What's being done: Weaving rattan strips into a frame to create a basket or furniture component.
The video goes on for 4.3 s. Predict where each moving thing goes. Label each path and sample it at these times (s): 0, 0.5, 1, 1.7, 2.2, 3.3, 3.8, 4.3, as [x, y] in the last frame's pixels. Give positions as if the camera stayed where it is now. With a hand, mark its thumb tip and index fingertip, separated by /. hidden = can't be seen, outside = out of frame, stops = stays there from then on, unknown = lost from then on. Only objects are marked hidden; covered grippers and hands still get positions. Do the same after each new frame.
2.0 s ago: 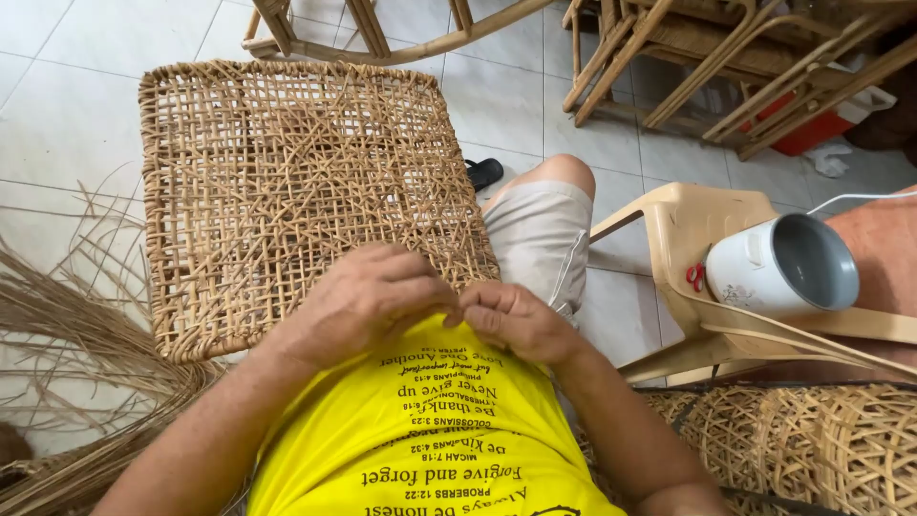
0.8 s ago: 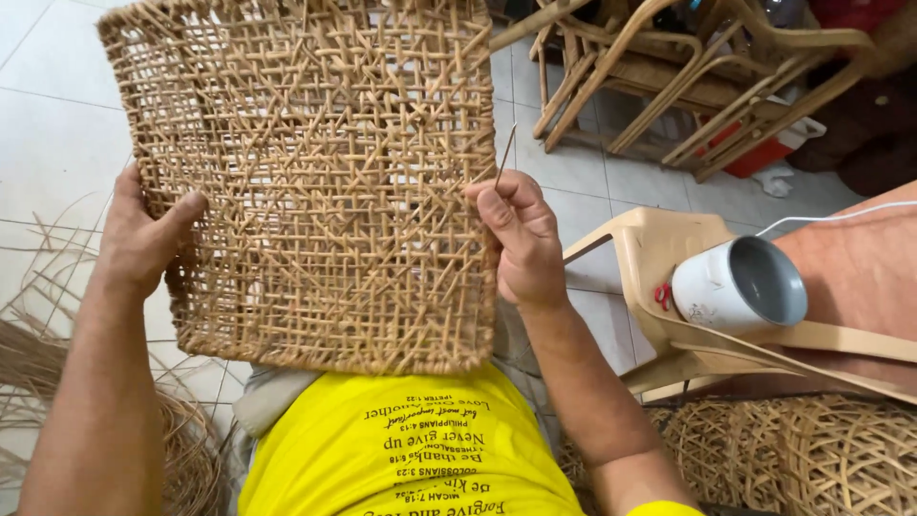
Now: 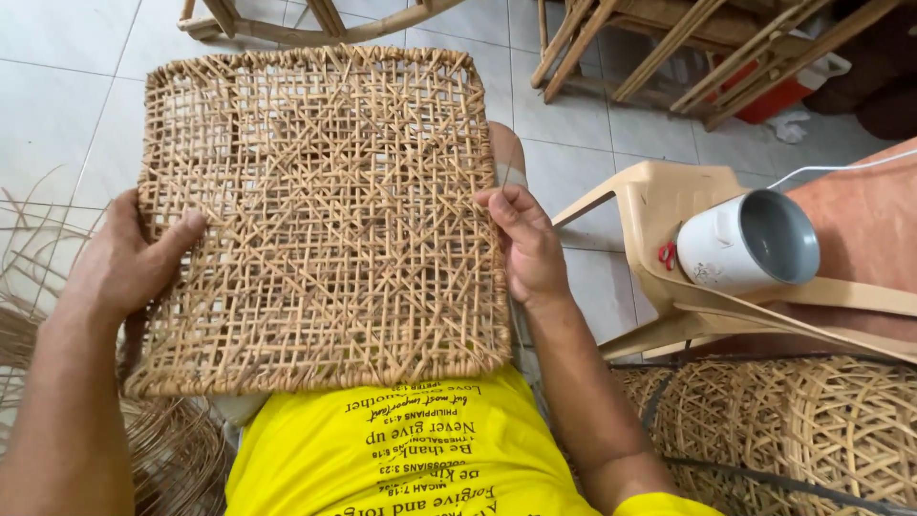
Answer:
square woven rattan panel: [318, 218] [305, 211] [305, 211] [305, 211] [305, 211] [312, 217] [320, 209] outside
left hand: [204, 217]/[137, 199] [369, 293]/[370, 215] [400, 330]/[409, 313] [417, 340]/[422, 317] [416, 333]/[428, 314] [332, 46]/[312, 53] [316, 22]/[299, 49] unknown
right hand: [494, 202]/[482, 200] [447, 267]/[436, 255] [427, 314]/[417, 319] [406, 325]/[422, 334] [415, 318]/[430, 322] [463, 217]/[456, 185] [478, 228]/[472, 185] [548, 156]/[585, 132]

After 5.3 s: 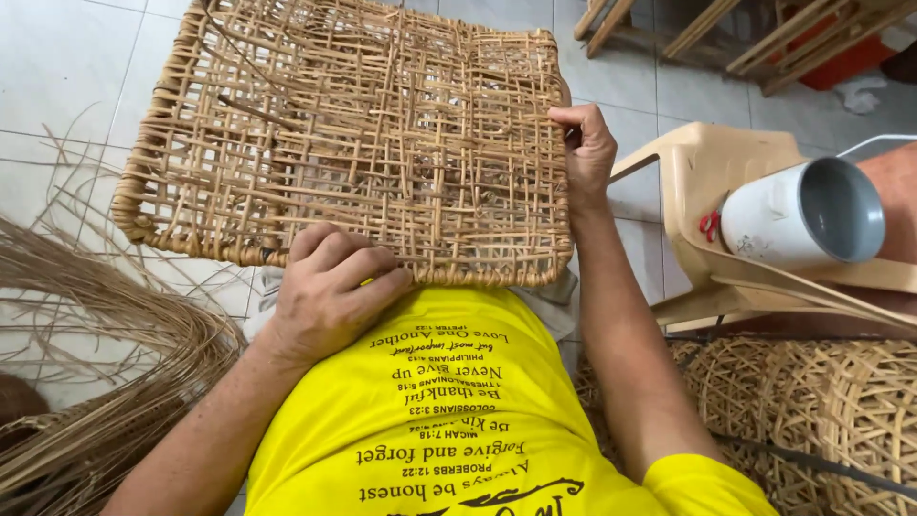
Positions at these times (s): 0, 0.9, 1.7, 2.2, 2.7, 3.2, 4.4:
square woven rattan panel: [358, 143] [359, 134] [363, 131] [368, 118] [367, 111] [366, 103] [368, 113]
thin rattan strip: hidden hidden hidden [456, 114] outside outside outside
left hand: [412, 279]/[403, 282] [403, 266]/[401, 262] [408, 266]/[402, 263] [407, 269]/[408, 242] stops
right hand: [554, 115]/[547, 105] [546, 112]/[550, 106] [571, 130]/[548, 111] [452, 112]/[443, 106] outside/[418, 6] outside outside/[452, 16]

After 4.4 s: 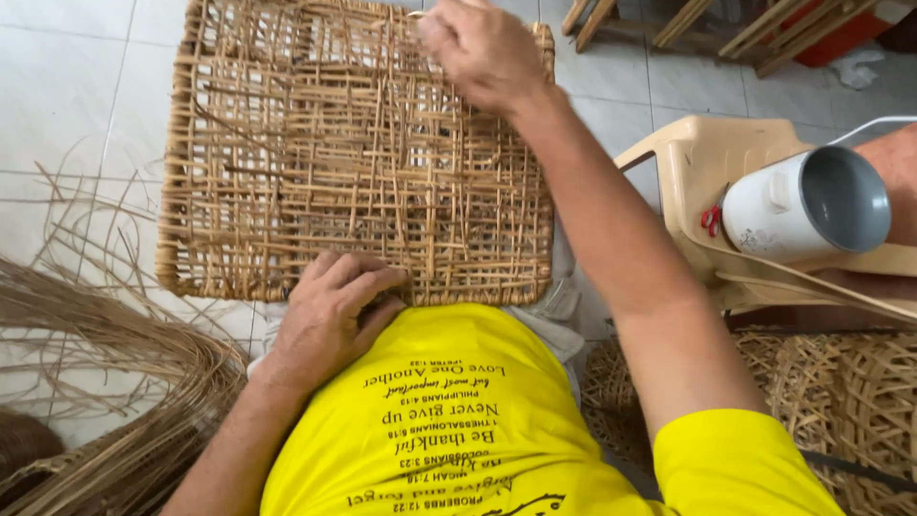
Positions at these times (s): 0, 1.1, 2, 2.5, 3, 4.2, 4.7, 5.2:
square woven rattan panel: [358, 155] [368, 178] [352, 69] outside [375, 187] [339, 151] [358, 156] [363, 159]
thin rattan strip: [420, 14] hidden hidden [873, 167] hidden hidden hidden hidden
left hand: [403, 309]/[401, 276] [260, 267]/[256, 217] [176, 68]/[144, 36] unknown
right hand: [425, 26]/[436, 46] [552, 277]/[556, 179] [587, 148]/[617, 62] outside/[857, 59] [724, 97]/[705, 108] [558, 161]/[548, 137] [544, 163]/[535, 161] [525, 168]/[526, 150]

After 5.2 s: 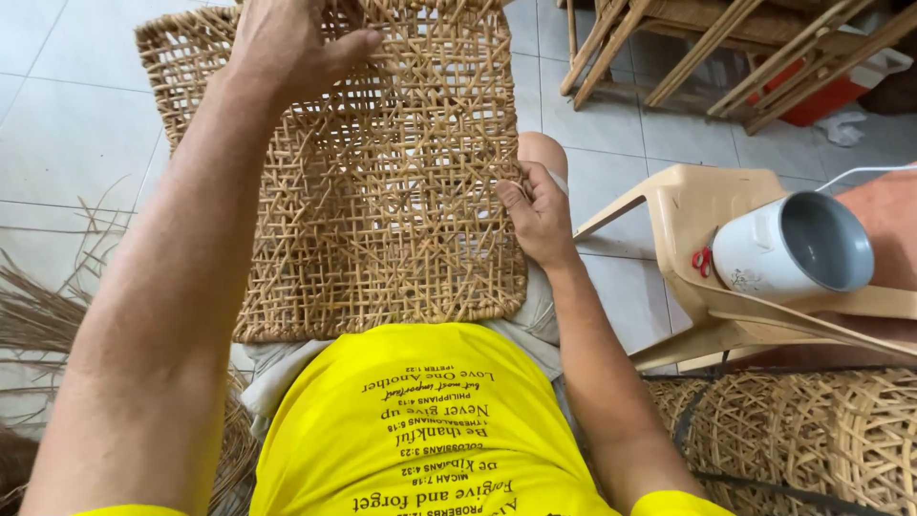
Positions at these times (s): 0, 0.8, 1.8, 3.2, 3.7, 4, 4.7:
square woven rattan panel: [355, 172] [329, 172] [327, 219] [315, 245] [321, 238] [324, 229] [317, 224]
right hand: [499, 184]/[502, 170] [470, 159]/[483, 157] [469, 155]/[482, 138] [451, 149]/[455, 138] [455, 149]/[456, 134] [457, 149]/[455, 133] [461, 161]/[453, 152]

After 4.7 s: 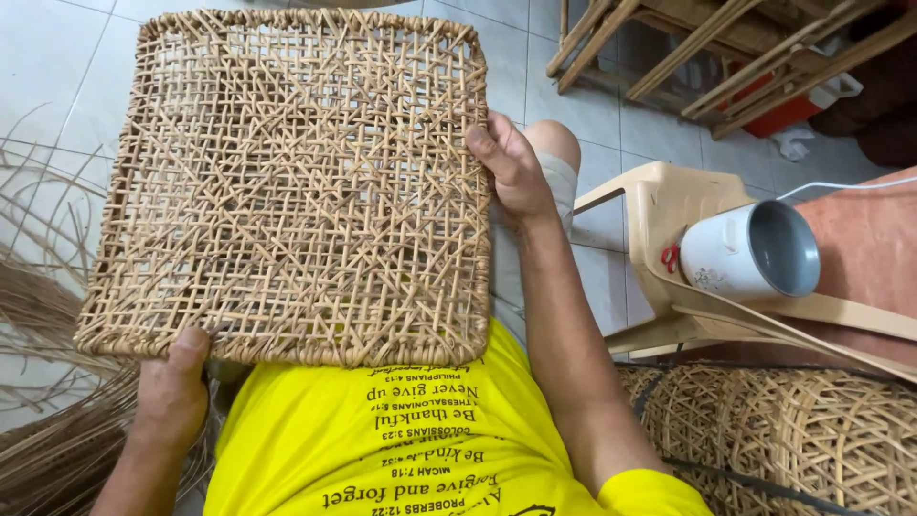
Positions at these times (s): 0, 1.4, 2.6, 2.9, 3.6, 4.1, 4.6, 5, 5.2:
left hand: [195, 326]/[216, 370] [203, 344]/[161, 272] [214, 375]/[151, 268] [224, 370]/[168, 277] [229, 369]/[205, 328] [205, 339]/[151, 275] [348, 350]/[365, 299] [358, 350]/[367, 305] [416, 344]/[427, 300]
right hand: [470, 132]/[461, 117] [457, 164]/[466, 135] [456, 173]/[470, 146] [457, 173]/[470, 146] [457, 171]/[469, 144] [460, 170]/[468, 145] [474, 185]/[465, 158] [472, 194]/[464, 167] [471, 193]/[463, 166]

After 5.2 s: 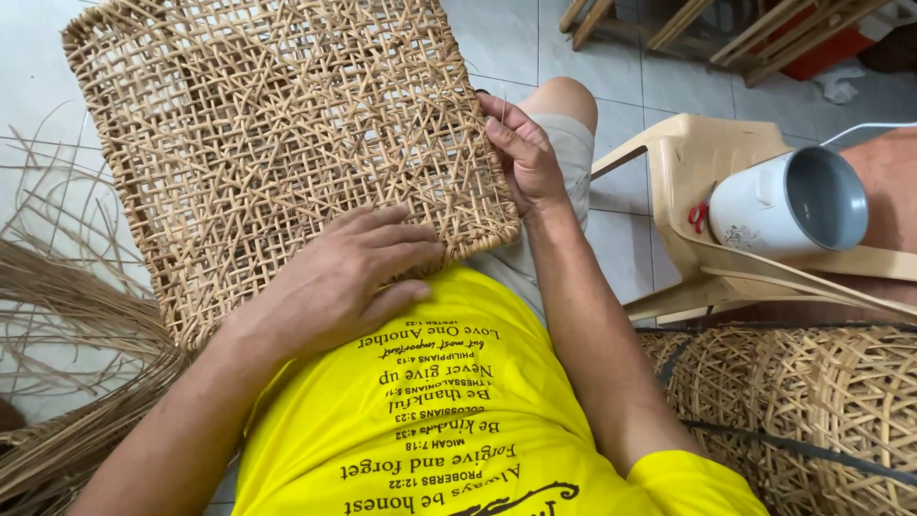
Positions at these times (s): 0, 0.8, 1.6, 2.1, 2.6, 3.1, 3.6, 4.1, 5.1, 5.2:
square woven rattan panel: [289, 143] [295, 135] [275, 141] [281, 145] [296, 140] [283, 164] [243, 48] [261, 57] [265, 115] [265, 115]
thin rattan strip: hidden hidden hidden hidden hidden hidden hidden hidden [456, 298] [435, 307]
left hand: [430, 294]/[442, 248] [403, 268]/[405, 202] [356, 233]/[303, 138] [326, 197]/[252, 95] [209, 328]/[247, 279] [249, 300]/[299, 328] [163, 209]/[176, 173] [81, 54]/[102, 62] [309, 274]/[294, 212] [392, 368]/[398, 307]
right hand: [488, 127]/[478, 97] [487, 119]/[479, 92] [470, 116]/[476, 81] [473, 117]/[477, 81] [473, 110]/[473, 90] [444, 79]/[473, 94] [478, 84]/[502, 80] [493, 191]/[499, 135] [421, 289]/[414, 284] [403, 298]/[394, 291]

